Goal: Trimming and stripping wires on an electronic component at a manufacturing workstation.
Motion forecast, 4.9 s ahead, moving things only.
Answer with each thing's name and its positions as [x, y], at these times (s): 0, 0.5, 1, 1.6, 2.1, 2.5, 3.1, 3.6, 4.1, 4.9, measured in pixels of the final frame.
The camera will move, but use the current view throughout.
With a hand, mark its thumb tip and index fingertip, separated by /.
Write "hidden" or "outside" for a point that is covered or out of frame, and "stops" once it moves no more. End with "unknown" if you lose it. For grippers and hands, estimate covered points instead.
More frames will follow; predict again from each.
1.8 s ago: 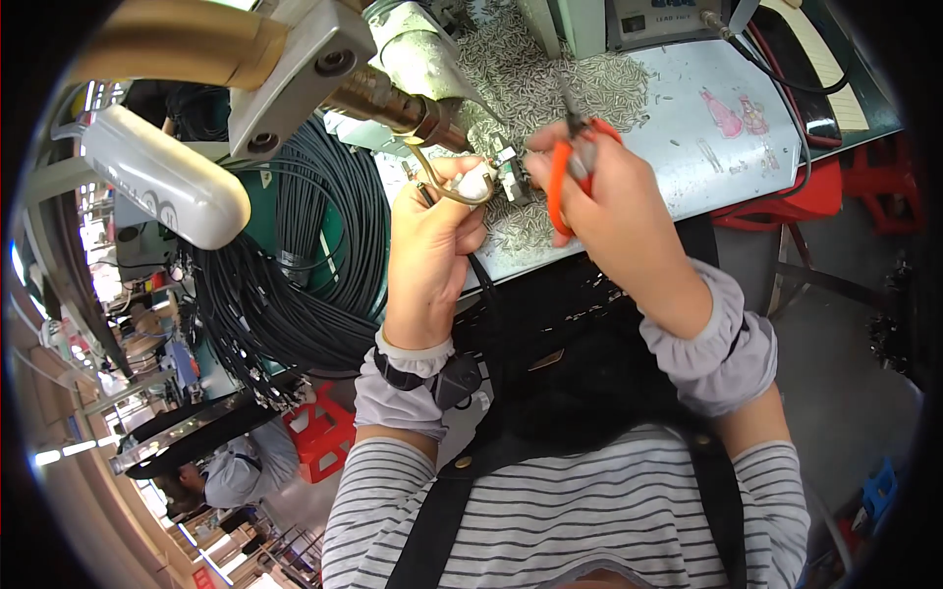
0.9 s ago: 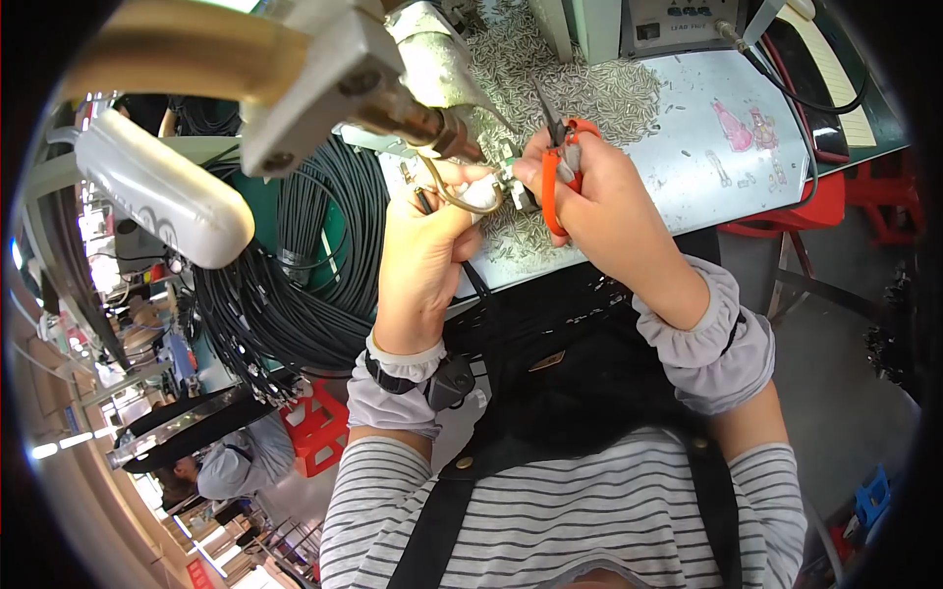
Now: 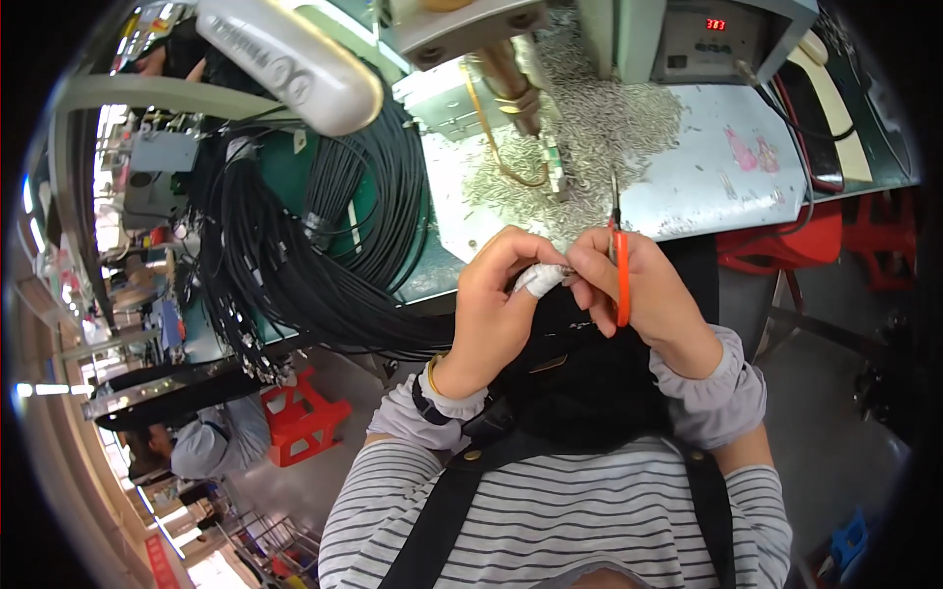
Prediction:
orange-handled scissors: [619, 258] [585, 318] [611, 327] [627, 316] [625, 325] [633, 334] [645, 331] [605, 312] [630, 216] [591, 156]
single black cable with metal connector: [556, 271] [540, 270] [541, 281] [551, 286] [569, 284] [580, 288] [571, 279] [570, 277] [529, 168] [526, 173]
left hand: [551, 271]/[549, 253] [541, 270]/[540, 264] [546, 287]/[548, 272] [551, 302]/[550, 273] [554, 291]/[559, 276] [573, 298]/[571, 278] [566, 305]/[563, 266] [567, 304]/[560, 268] [522, 180]/[524, 165] [517, 175]/[516, 171]
right hand: [571, 252]/[574, 280] [565, 284]/[565, 283] [583, 286]/[560, 271] [581, 296]/[578, 279] [596, 296]/[593, 280] [605, 291]/[600, 268] [604, 290]/[607, 274] [578, 318]/[611, 310] [594, 206]/[601, 225] [560, 168]/[565, 167]

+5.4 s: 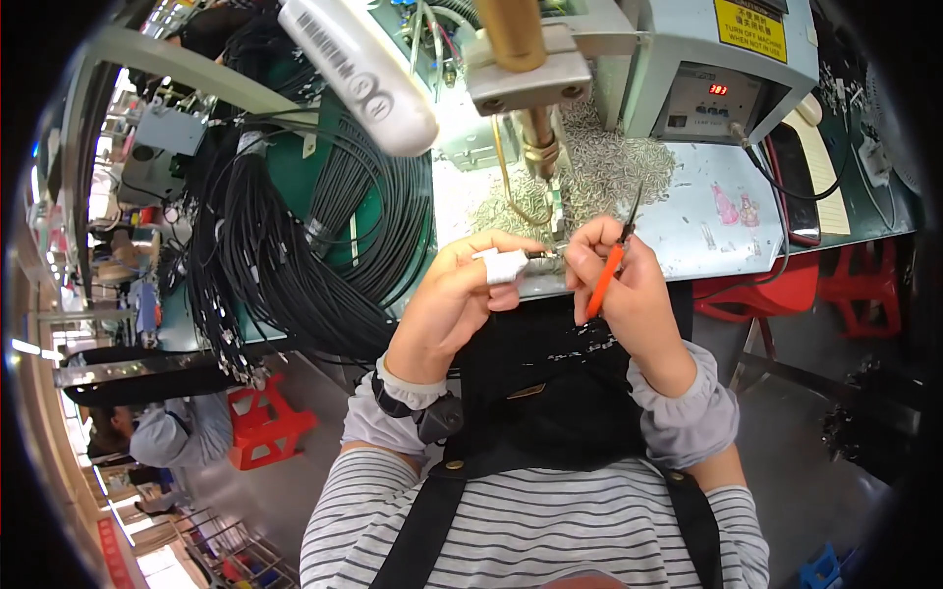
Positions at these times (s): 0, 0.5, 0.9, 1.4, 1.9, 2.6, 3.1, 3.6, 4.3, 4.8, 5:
orange-handled scissors: [614, 259] [691, 319] [604, 337] [525, 339] [440, 273] [405, 256] [398, 269] [396, 231] [372, 298] [447, 365] [454, 370]
bunch of black cables with metal connectors: hidden [375, 164] [386, 158] [360, 175] [319, 164] [282, 218] [227, 326] [219, 323] [213, 303] [317, 297] [346, 317]
left hand: [516, 270]/[526, 248] [399, 203]/[370, 180] [407, 177]/[369, 160] [350, 161]/[355, 154] [344, 164]/[359, 169] [268, 196]/[298, 172] [188, 317]/[191, 297] [211, 331]/[209, 314] [227, 303]/[214, 274] [328, 331]/[329, 278] [379, 375]/[370, 312]
right hand: [570, 248]/[572, 252] [661, 281]/[657, 297] [572, 318]/[580, 336] [485, 330]/[489, 331] [404, 263]/[401, 217] [393, 263]/[381, 236] [395, 269]/[380, 250] [387, 235]/[392, 223] [329, 307]/[330, 280] [399, 379]/[398, 357] [411, 357]/[405, 334]

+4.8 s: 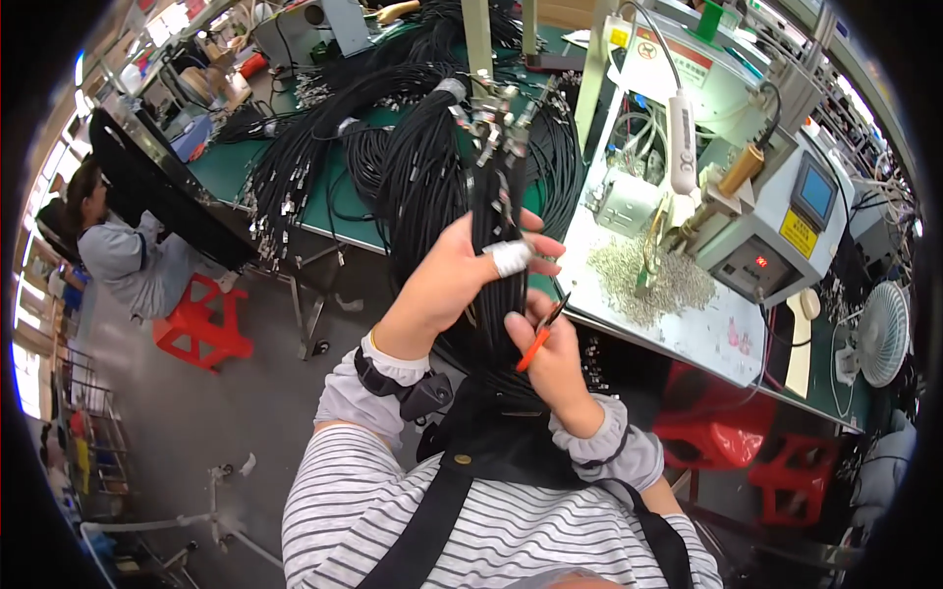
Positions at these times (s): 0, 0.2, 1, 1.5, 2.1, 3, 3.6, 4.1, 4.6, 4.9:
orange-handled scissors: [541, 334] [552, 337] [621, 344] [621, 345] [590, 349] [570, 376] [565, 368] [712, 400] [768, 420] [699, 402]
bunch of black cables with metal connectors: [498, 221] [520, 247] [465, 214] [482, 210] [535, 251] [531, 226] [434, 205] [563, 306] [667, 377] [624, 361]
left hand: [522, 243]/[528, 215] [548, 293]/[557, 252] [543, 245]/[556, 231] [563, 253]/[562, 230] [587, 298]/[596, 276] [563, 250]/[564, 246] [467, 213]/[467, 206] [573, 328]/[583, 316] [665, 393]/[682, 378] [632, 385]/[645, 372]
right hand: [494, 325]/[499, 309] [529, 309]/[529, 293] [592, 292]/[577, 292] [595, 294]/[585, 290] [572, 316]/[570, 338] [541, 371]/[543, 347] [543, 363]/[542, 356] [670, 375]/[687, 329] [719, 409]/[762, 330] [668, 401]/[670, 334]

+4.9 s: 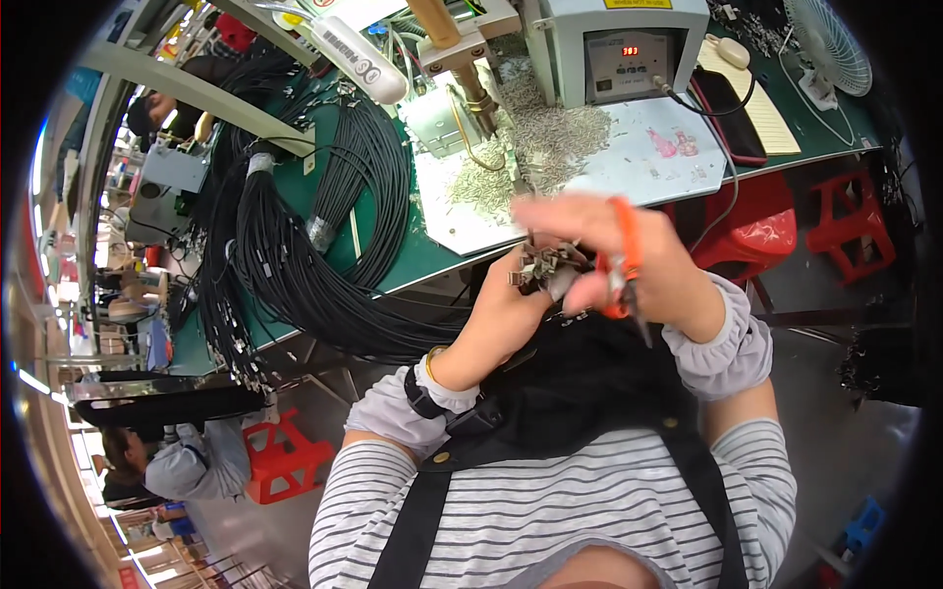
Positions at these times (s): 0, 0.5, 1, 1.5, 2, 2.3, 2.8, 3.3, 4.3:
orange-handled scissors: [622, 277] [586, 286] [593, 216] [563, 221] [564, 227] [563, 245] [578, 270] [568, 270] [550, 281]
bunch of black cables with metal connectors: [542, 268] [508, 258] [482, 246] [488, 257] [474, 237] [474, 236] [478, 234] [476, 249] [468, 238]
left hand: [569, 285]/[574, 262] [541, 265]/[542, 237] [517, 250]/[521, 232] [520, 252]/[515, 229] [510, 243]/[503, 229] [507, 243]/[504, 226] [512, 246]/[514, 237] [517, 252]/[505, 236] [506, 243]/[503, 230]
right hand: [566, 311]/[533, 226] [522, 313]/[489, 227] [537, 234]/[531, 206] [539, 212]/[560, 240] [532, 219]/[527, 250] [526, 239]/[523, 242] [541, 240]/[532, 223] [539, 243]/[537, 228] [526, 288]/[559, 293]

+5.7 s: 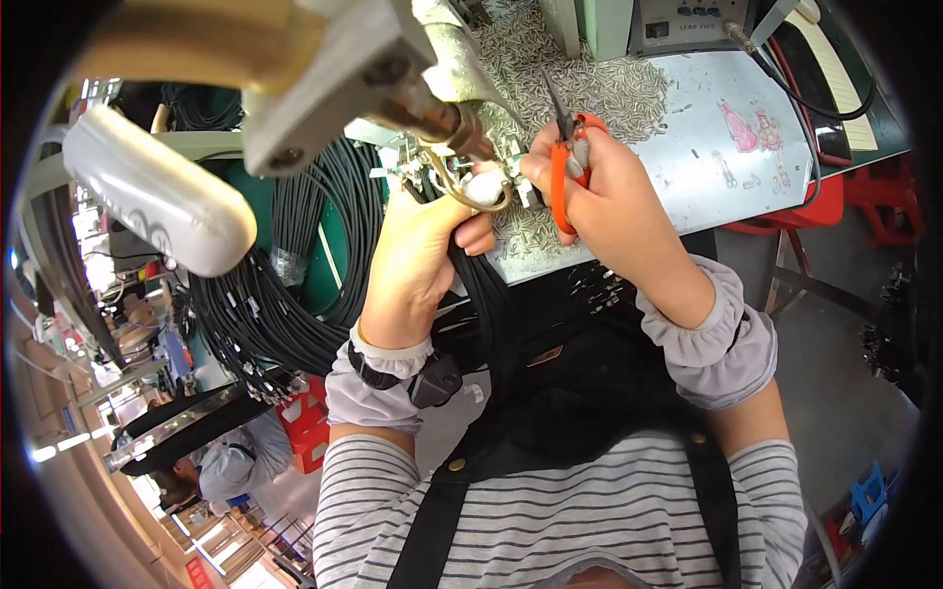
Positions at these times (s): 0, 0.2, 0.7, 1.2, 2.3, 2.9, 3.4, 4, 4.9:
orange-handled scissors: [569, 155] [592, 200] [613, 200] [564, 150] [582, 268] [634, 266] [620, 329] [616, 325] [619, 298]
bunch of black cables with metal connectors: [430, 180] [433, 229] [435, 203] [432, 171] [483, 295] [466, 295] [467, 297] [478, 294] [488, 303]
left hand: [482, 185]/[487, 174] [487, 232]/[498, 211] [489, 205]/[488, 189] [483, 168]/[486, 162] [526, 280]/[525, 259] [539, 300]/[537, 285] [534, 293]/[517, 273] [535, 292]/[528, 262] [547, 295]/[543, 272]
right hand: [531, 169]/[543, 170] [538, 209]/[547, 217] [571, 195]/[569, 203] [528, 155]/[542, 161] [556, 246]/[567, 228] [566, 299]/[563, 258] [565, 288]/[557, 267] [567, 281]/[565, 265] [571, 267]/[575, 265]

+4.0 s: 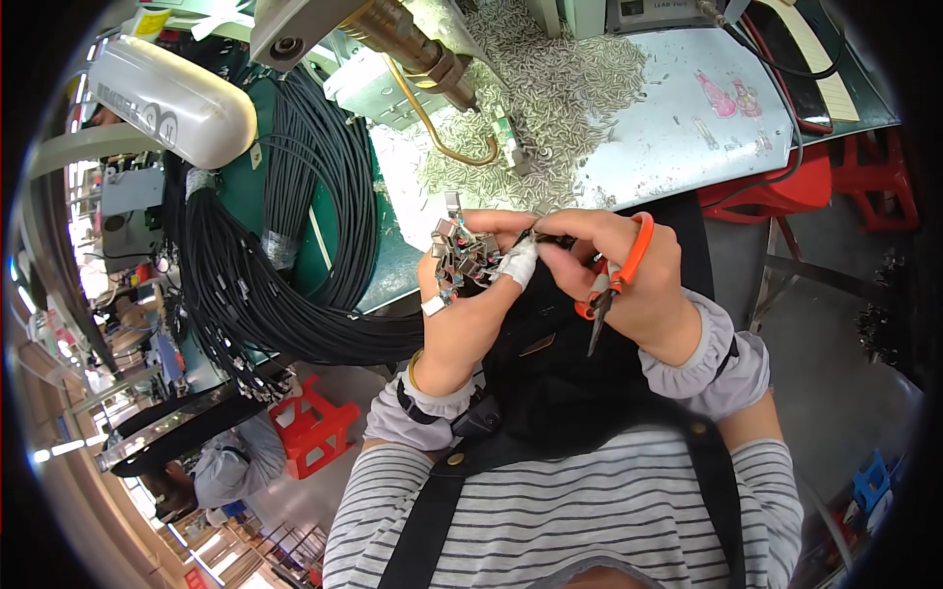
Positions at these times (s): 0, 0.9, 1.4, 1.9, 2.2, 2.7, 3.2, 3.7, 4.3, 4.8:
orange-handled scissors: [610, 284] [611, 259] [632, 252] [581, 276] [575, 273] [548, 112] [550, 116] [615, 143] [591, 298] [590, 297]
bunch of black cables with metal connectors: [469, 259] [478, 268] [477, 263] [451, 262] [441, 222] [426, 138] [429, 156] [408, 198] [429, 250] [439, 252]
left hand: [526, 258]/[518, 227] [538, 259]/[533, 235] [539, 255]/[525, 229] [527, 257]/[516, 236] [501, 223]/[500, 206] [468, 141]/[473, 133] [471, 143]/[471, 133] [481, 198]/[489, 173] [498, 255]/[493, 219] [506, 258]/[506, 232]
right hand: [558, 243]/[554, 224] [561, 229]/[565, 227] [565, 246]/[568, 236] [556, 289]/[585, 275] [549, 281]/[571, 275] [517, 122]/[524, 135] [514, 129]/[523, 136] [566, 141]/[570, 144] [556, 233]/[548, 222] [552, 244]/[543, 226]

